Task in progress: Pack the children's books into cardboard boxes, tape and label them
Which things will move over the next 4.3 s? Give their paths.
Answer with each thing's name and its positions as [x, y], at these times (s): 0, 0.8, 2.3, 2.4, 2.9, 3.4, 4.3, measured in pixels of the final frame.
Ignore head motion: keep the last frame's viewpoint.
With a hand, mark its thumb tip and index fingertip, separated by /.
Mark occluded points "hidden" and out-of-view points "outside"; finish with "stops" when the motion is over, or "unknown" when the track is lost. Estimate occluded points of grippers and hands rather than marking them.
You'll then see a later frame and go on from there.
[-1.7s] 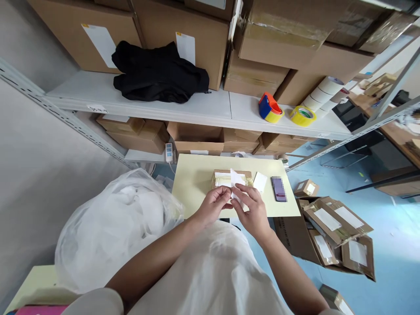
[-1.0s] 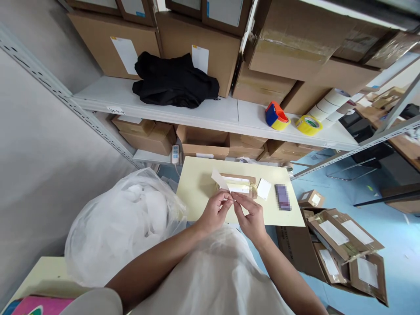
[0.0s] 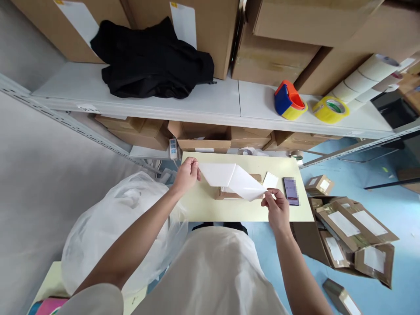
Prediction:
white adhesive label: [246, 184] [267, 181] [254, 201] [250, 195] [243, 184] stops
left hand: [198, 163]/[198, 166] [199, 134]/[201, 131] [234, 198]/[231, 200] [232, 193]/[231, 195] [229, 183]/[224, 177] [224, 182]/[215, 174] [231, 191]/[226, 178]
right hand: [267, 192]/[266, 194] [274, 194]/[272, 195] [264, 199]/[261, 202] [260, 193]/[259, 198] [254, 183]/[253, 185] [257, 184]/[259, 178] [252, 203]/[249, 188]

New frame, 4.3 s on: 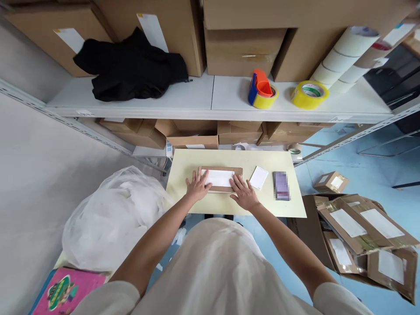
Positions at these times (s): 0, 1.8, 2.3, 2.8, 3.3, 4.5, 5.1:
white adhesive label: [220, 179] outside outside hidden hidden hidden hidden
small taped cardboard box: [220, 179] outside [363, 220] stops
lime green children's book: [68, 313] [68, 313] [68, 313] [68, 313] [68, 313] outside outside
left hand: [211, 184]/[208, 172] outside [310, 231]/[307, 224] [205, 208]/[205, 204] [149, 245]/[150, 236] outside outside
right hand: [231, 196]/[229, 181] outside [329, 269]/[327, 260] [235, 208]/[231, 204] [197, 208]/[195, 200] outside outside

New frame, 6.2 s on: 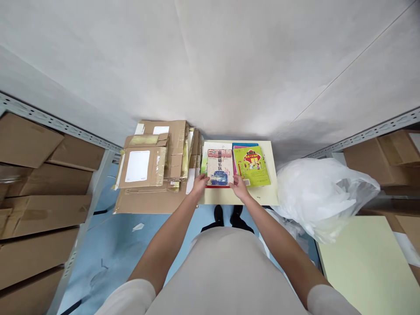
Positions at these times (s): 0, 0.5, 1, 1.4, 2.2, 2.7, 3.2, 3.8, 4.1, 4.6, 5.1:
beige book with red and blue cover art: [220, 166] [221, 182] [283, 222] outside outside outside outside outside outside outside outside
left hand: [211, 177]/[209, 175] [213, 199]/[210, 187] [265, 234]/[267, 214] [367, 312]/[355, 277] outside outside outside outside outside outside outside
right hand: [228, 183]/[231, 176] [232, 195]/[232, 191] [310, 241]/[304, 228] outside outside outside outside outside outside outside outside

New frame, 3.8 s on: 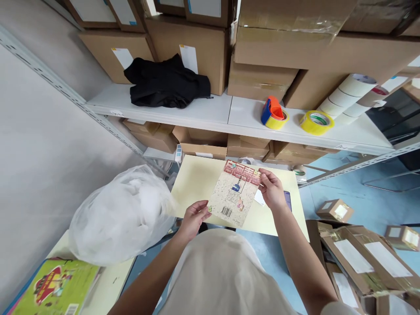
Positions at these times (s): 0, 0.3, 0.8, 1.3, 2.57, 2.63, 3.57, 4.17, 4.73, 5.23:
beige book with red and blue cover art: [234, 192] [236, 196] [230, 182] [221, 191] [206, 182] [203, 182] [194, 173] [192, 170] stops
left hand: [208, 209]/[207, 204] [209, 207]/[210, 203] [197, 200]/[209, 195] [204, 192]/[204, 185] [191, 189]/[193, 178] [189, 187]/[191, 177] unknown
right hand: [262, 175]/[260, 172] [253, 176]/[256, 162] [249, 167]/[247, 166] [239, 173]/[234, 170] [213, 186]/[213, 183] [210, 184]/[209, 183] [201, 179]/[203, 174] [222, 200]/[224, 199] [277, 152]/[278, 151] [277, 115]/[282, 114]

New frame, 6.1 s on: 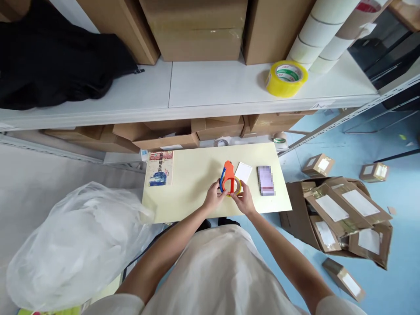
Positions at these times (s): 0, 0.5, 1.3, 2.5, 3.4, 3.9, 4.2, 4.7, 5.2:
orange and blue tape dispenser: [230, 179] [229, 189] stops
white foam wrapping sheet: hidden hidden hidden hidden outside outside [77, 235] [161, 213] [174, 203]
left hand: [227, 190]/[224, 179] [227, 199]/[223, 188] [200, 199]/[197, 191] [101, 246]/[106, 232] outside/[42, 278] [24, 258]/[44, 237] [75, 251]/[84, 239] [121, 202]/[120, 196] [143, 194]/[144, 186]
right hand: [232, 193]/[240, 180] [231, 201]/[238, 189] [242, 190]/[248, 177] [104, 224]/[113, 224] outside outside [94, 216]/[119, 203] [210, 210]/[215, 209] [212, 214]/[211, 207]

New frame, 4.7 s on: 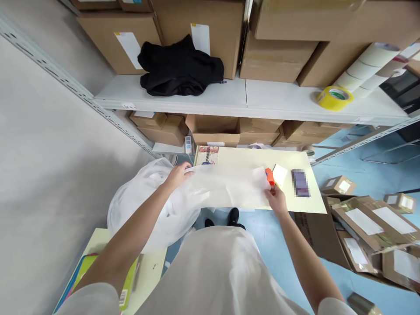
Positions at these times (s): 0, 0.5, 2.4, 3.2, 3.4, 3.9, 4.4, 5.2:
beige book with red and blue cover art: [208, 157] [208, 157] [211, 155] [243, 189] [244, 188] [244, 189] [257, 181] [234, 180]
white foam wrapping sheet: [226, 186] [228, 184] [219, 188] [219, 188] [219, 188] [218, 187] [230, 181] [224, 181]
left hand: [194, 173]/[191, 169] [203, 173]/[202, 167] [202, 165]/[202, 163] [234, 202]/[234, 196] [234, 201]/[233, 191] [233, 201]/[233, 192] [252, 191]/[251, 186] [225, 189]/[226, 187]
right hand: [265, 190]/[267, 192] [256, 200]/[255, 195] [220, 162]/[218, 160] [257, 204]/[255, 197] [254, 204]/[256, 194] [252, 195]/[251, 195] [263, 190]/[263, 190] [227, 190]/[226, 189]

